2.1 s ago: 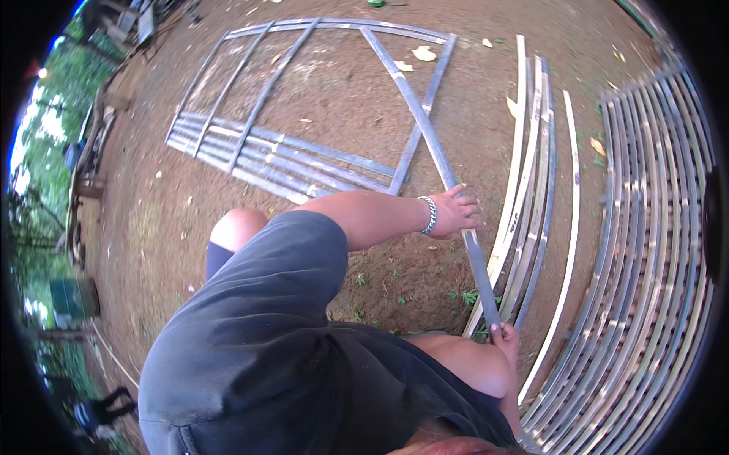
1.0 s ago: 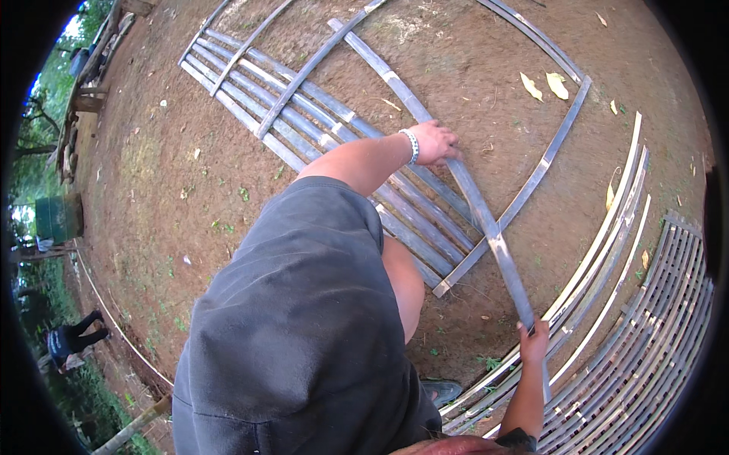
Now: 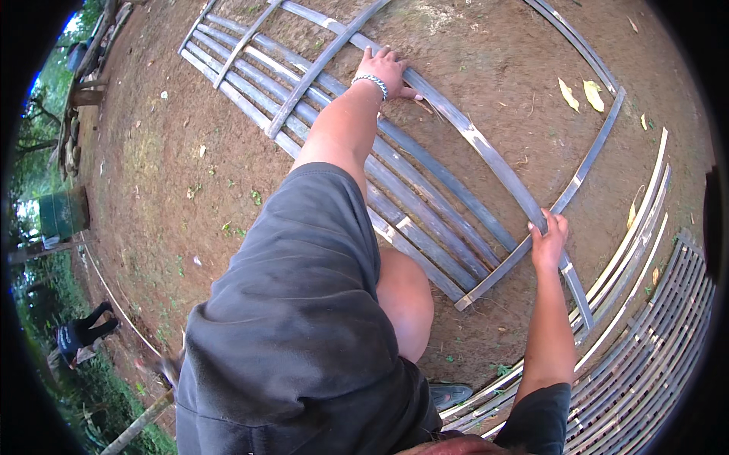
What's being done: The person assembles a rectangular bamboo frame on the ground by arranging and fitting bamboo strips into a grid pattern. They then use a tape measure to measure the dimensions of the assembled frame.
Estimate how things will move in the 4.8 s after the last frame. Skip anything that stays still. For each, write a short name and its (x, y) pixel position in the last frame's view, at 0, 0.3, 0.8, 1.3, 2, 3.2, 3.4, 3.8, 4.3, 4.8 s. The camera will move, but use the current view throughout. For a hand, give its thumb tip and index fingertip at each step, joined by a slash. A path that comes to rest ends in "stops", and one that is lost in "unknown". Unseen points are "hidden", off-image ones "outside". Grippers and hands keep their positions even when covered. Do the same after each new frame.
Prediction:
wide grey bamboo strip: (427, 93) (404, 78) (384, 63) (358, 64) (354, 68) (372, 84) (361, 76) (351, 73) (364, 79) (361, 78)
left hand: (417, 96)/(407, 60) (434, 128)/(443, 94) (435, 122)/(442, 102) (389, 93)/(388, 66) (399, 110)/(405, 90) (377, 101)/(382, 81) (383, 102)/(387, 84) (394, 112)/(399, 94) unknown
right hand: (532, 229)/(544, 210) (500, 200)/(515, 179) (557, 295)/(572, 277) (548, 246)/(559, 228) (517, 216)/(526, 197) (492, 203)/(501, 187) (494, 206)/(503, 188) (503, 217)/(512, 197) (510, 222)/(517, 203) (514, 229)/(520, 208)

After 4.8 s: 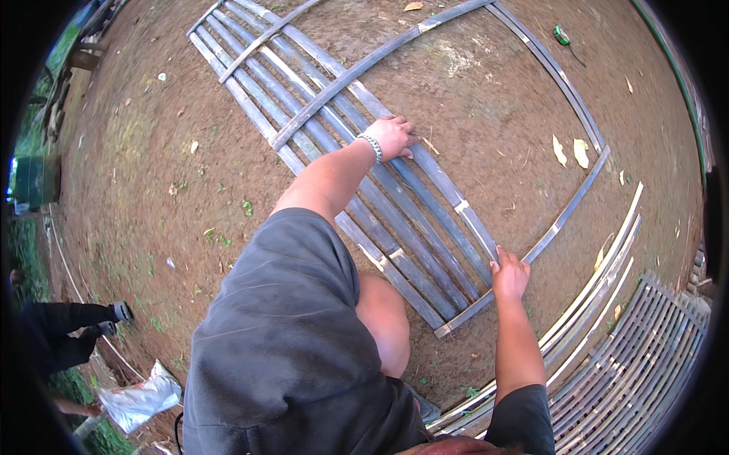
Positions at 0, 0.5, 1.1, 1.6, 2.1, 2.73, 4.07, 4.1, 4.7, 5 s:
wide grey bamboo strip: (372, 105) (370, 106) (407, 131) (435, 145) (421, 135) (386, 111) (526, 376) stops
blue-grey bamboo strip: (592, 311) (592, 311) (592, 311) (592, 311) (592, 311) (592, 311) (592, 311) (524, 376) (512, 384) (513, 385)
left hand: (409, 156)/(416, 139) (406, 153)/(414, 137) (398, 146)/(407, 129) (396, 144)/(404, 128) (399, 146)/(404, 129) (402, 148)/(410, 132) (484, 334)/(497, 326) (483, 343)/(497, 335) (465, 389)/(475, 383) (450, 395)/(460, 390)
right hand: (493, 265)/(501, 247) (493, 265)/(500, 246) (509, 282)/(519, 280) (493, 275)/(498, 275) (496, 276)/(501, 275) (499, 278)/(503, 277) (458, 422)/(463, 422) (457, 420)/(464, 420) (459, 409)/(463, 407) (468, 416)/(474, 417)

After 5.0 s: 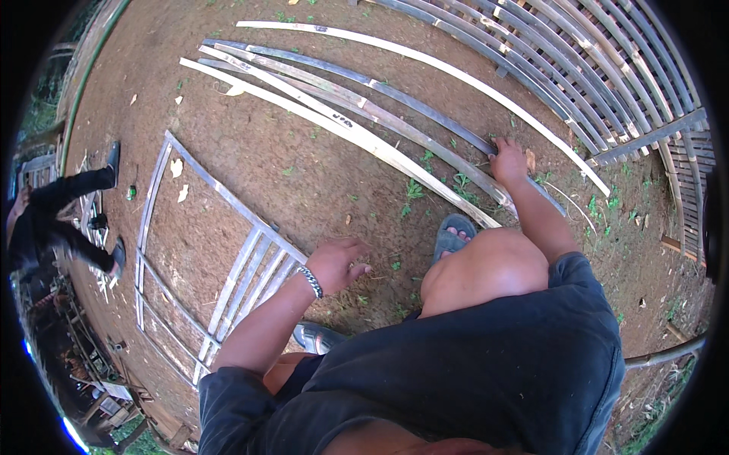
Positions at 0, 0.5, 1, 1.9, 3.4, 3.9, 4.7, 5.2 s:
narrow bamboo strip with pale underside: (461, 75) (461, 75) (461, 75) (461, 75) (441, 86) (311, 103) (225, 151) (218, 154)
blue-grey bamboo strip: (421, 108) (419, 108) (412, 106) (163, 98) stops
left hand: (366, 269)/(368, 249) (364, 273)/(364, 252) (363, 274)/(363, 254) (368, 275)/(368, 257) (377, 264)/(375, 246) (376, 254)/(373, 238) (196, 262)/(193, 247) (196, 227)/(195, 219)
right hand: (492, 153)/(496, 140) (497, 158)/(498, 150) (502, 155)/(497, 148) (506, 144)/(511, 133) (509, 143)/(516, 135) (476, 128)/(478, 123) (324, 78)/(331, 64) (283, 87)/(288, 76)

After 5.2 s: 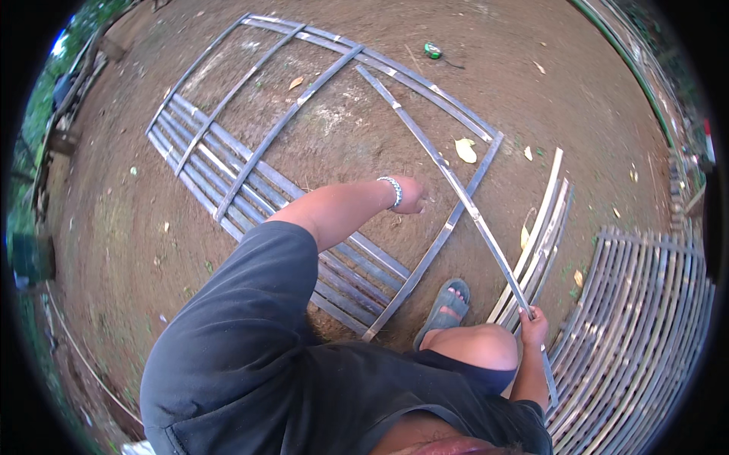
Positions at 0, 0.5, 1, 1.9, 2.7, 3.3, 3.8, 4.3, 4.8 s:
narrow bamboo strip with pale underside: (476, 216) (460, 157) (430, 125) (395, 97) (386, 81) (383, 82) (379, 83) (382, 82) (385, 83)
left hand: (421, 214)/(423, 197) (374, 230)/(365, 220) (394, 248)/(385, 232) (389, 273)/(362, 252) stops
right hand: (522, 310)/(528, 311) (520, 227)/(525, 225) (495, 186)/(500, 181) (441, 130)/(450, 115) (484, 151)/(486, 142) (448, 128)/(453, 121) (447, 132)/(450, 124) (453, 132)/(456, 125) (453, 134)/(457, 127)

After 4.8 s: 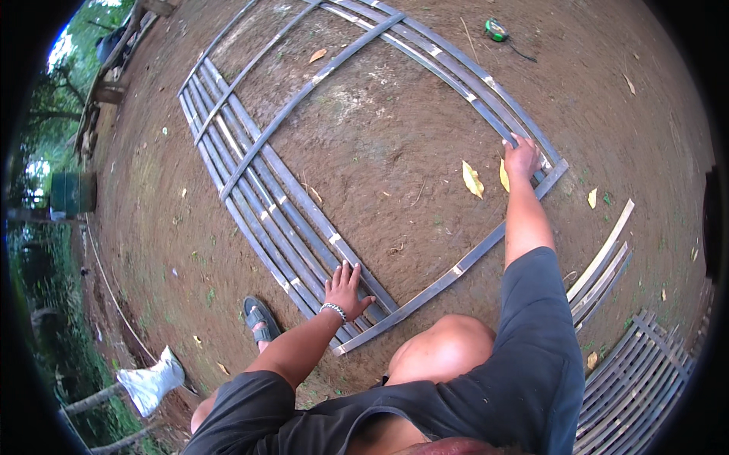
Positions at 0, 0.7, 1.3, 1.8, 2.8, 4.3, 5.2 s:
blue-grey bamboo strip: (587, 316) (587, 316) (587, 316) (587, 316) (587, 316) outside outside
right hand: (505, 145)/(513, 136) (507, 146)/(516, 135) (472, 228)/(480, 207) (477, 338)/(490, 328) (449, 397)/(456, 403) (438, 418)/(447, 420) (441, 415)/(444, 419)

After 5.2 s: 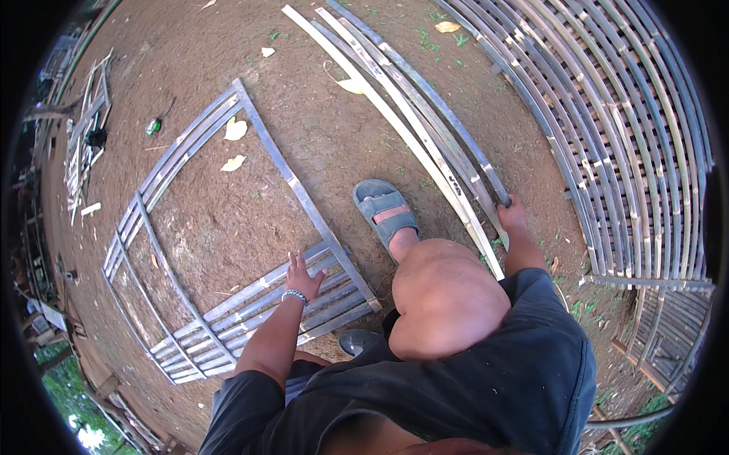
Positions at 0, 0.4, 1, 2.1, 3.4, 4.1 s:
blue-grey bamboo strip: (478, 156) (433, 123) (301, 170) (230, 151) (233, 143) (190, 175)
right hand: (499, 203)/(507, 199) (494, 187)/(503, 191) (407, 155)/(418, 144) (268, 127)/(264, 117) (317, 88)/(308, 77) (231, 139)/(227, 130)

